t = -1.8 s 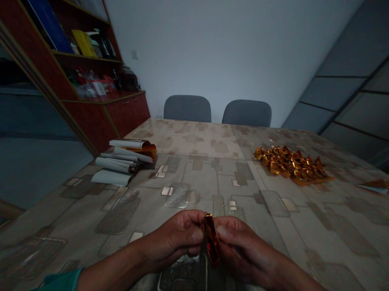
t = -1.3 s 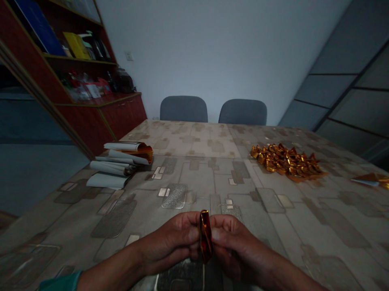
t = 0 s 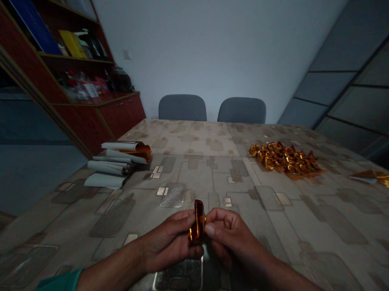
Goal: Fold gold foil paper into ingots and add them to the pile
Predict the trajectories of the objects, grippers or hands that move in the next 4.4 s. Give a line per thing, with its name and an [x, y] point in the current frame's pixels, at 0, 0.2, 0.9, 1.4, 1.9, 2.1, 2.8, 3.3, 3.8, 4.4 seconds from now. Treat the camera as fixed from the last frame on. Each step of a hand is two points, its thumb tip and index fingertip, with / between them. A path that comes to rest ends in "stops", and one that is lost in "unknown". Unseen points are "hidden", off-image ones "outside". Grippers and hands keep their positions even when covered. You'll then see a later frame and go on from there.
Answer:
folded gold foil ingot: [198, 222] [198, 220] [204, 208] [199, 216] [199, 215] [201, 217] [206, 217] [207, 228] [208, 227] [203, 231]
left hand: [200, 216]/[203, 223] [201, 215]/[205, 221] [194, 206]/[207, 203] [196, 208]/[203, 196] [200, 214]/[205, 202] [202, 219]/[207, 206] [204, 215]/[212, 216] [205, 222]/[214, 230] [204, 220]/[206, 227] [202, 218]/[203, 218]
right hand: [205, 227]/[204, 233] [207, 221]/[202, 230] [209, 210]/[209, 220] [203, 218]/[207, 226] [202, 216]/[203, 226] [204, 215]/[203, 223] [210, 208]/[209, 220] [208, 218]/[208, 226] stops

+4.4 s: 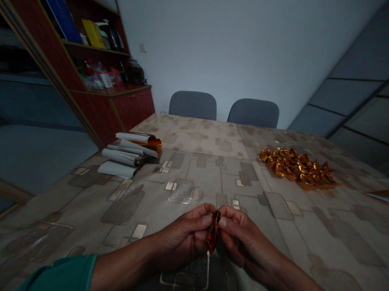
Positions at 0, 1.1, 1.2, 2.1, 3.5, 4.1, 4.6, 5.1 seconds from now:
left hand: [213, 218]/[213, 218] [212, 218]/[216, 210] [213, 221]/[218, 210] [215, 220]/[214, 215] [220, 223]/[215, 217] [221, 232]/[216, 217] [214, 221]/[216, 211] [215, 224]/[215, 213]
right hand: [218, 216]/[218, 227] [220, 211]/[213, 222] [221, 208]/[211, 221] [219, 212]/[221, 230] [218, 210]/[216, 235] [218, 212]/[219, 231] [223, 207]/[234, 238] [220, 208]/[225, 236]

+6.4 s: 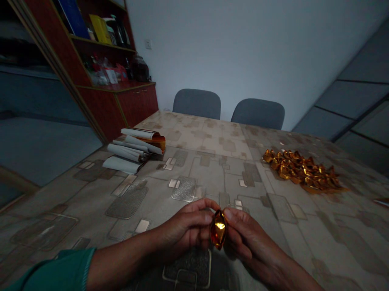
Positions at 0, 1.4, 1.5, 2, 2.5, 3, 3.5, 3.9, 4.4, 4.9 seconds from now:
folded gold foil ingot: [219, 229] [222, 226] [222, 226] [219, 217] [216, 207] [216, 207] [216, 207] [217, 207] stops
right hand: [225, 207]/[232, 234] [225, 204]/[223, 222] [225, 204]/[223, 218] [223, 223]/[223, 212] [224, 220]/[221, 225] [223, 219]/[223, 227] [226, 216]/[226, 223] [223, 218]/[223, 226] [221, 217]/[224, 224] [218, 220]/[225, 208]

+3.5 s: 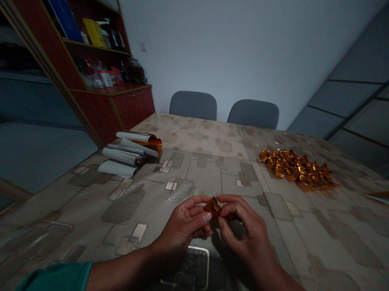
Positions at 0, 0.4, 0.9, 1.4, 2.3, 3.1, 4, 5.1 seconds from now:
folded gold foil ingot: [213, 208] [213, 208] [214, 209] [216, 209] [216, 223] [214, 227] [213, 229] [210, 230]
left hand: [215, 214]/[210, 203] [212, 212]/[208, 200] [213, 215]/[211, 204] [212, 212]/[208, 202] [215, 228]/[221, 206] [214, 227]/[212, 212] [213, 219]/[213, 213] [217, 218]/[211, 216]
right hand: [222, 216]/[222, 224] [220, 218]/[219, 227] [218, 217]/[221, 225] [215, 221]/[221, 208] [222, 218]/[221, 206] [221, 223]/[222, 218] [220, 224]/[218, 217] [216, 223]/[218, 225]

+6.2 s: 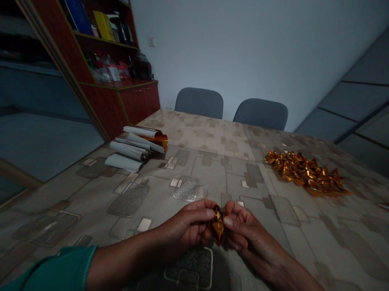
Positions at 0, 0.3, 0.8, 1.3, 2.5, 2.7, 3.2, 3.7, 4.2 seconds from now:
folded gold foil ingot: [218, 224] [218, 224] [217, 226] [225, 221] [224, 220] [223, 225] stops
left hand: [217, 215]/[217, 212] [217, 216]/[219, 214] [222, 224]/[218, 213] [222, 232]/[225, 206] [222, 224]/[222, 210] [222, 226]/[223, 213] [222, 227]/[225, 218] [223, 231]/[225, 222] [222, 226]/[224, 220]
right hand: [226, 219]/[227, 218] [227, 219]/[230, 217] [225, 220]/[227, 219] [232, 217]/[231, 211] [228, 214]/[228, 217] [225, 219]/[228, 222] [218, 225]/[229, 229] [220, 223]/[230, 228] [222, 218]/[229, 229]

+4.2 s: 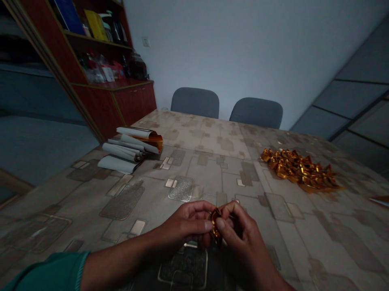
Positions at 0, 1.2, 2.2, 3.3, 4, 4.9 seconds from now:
folded gold foil ingot: [216, 226] [210, 224] [208, 242] [210, 240] [210, 238] [210, 227]
left hand: [216, 225]/[219, 219] [213, 218]/[214, 209] [208, 239]/[218, 242] [209, 240]/[220, 245] [210, 236]/[216, 233] [214, 222]/[212, 215]
right hand: [216, 217]/[223, 228] [221, 216]/[220, 219] [219, 261]/[211, 243] [212, 250]/[218, 254] [214, 255]/[212, 258] [218, 220]/[218, 236]

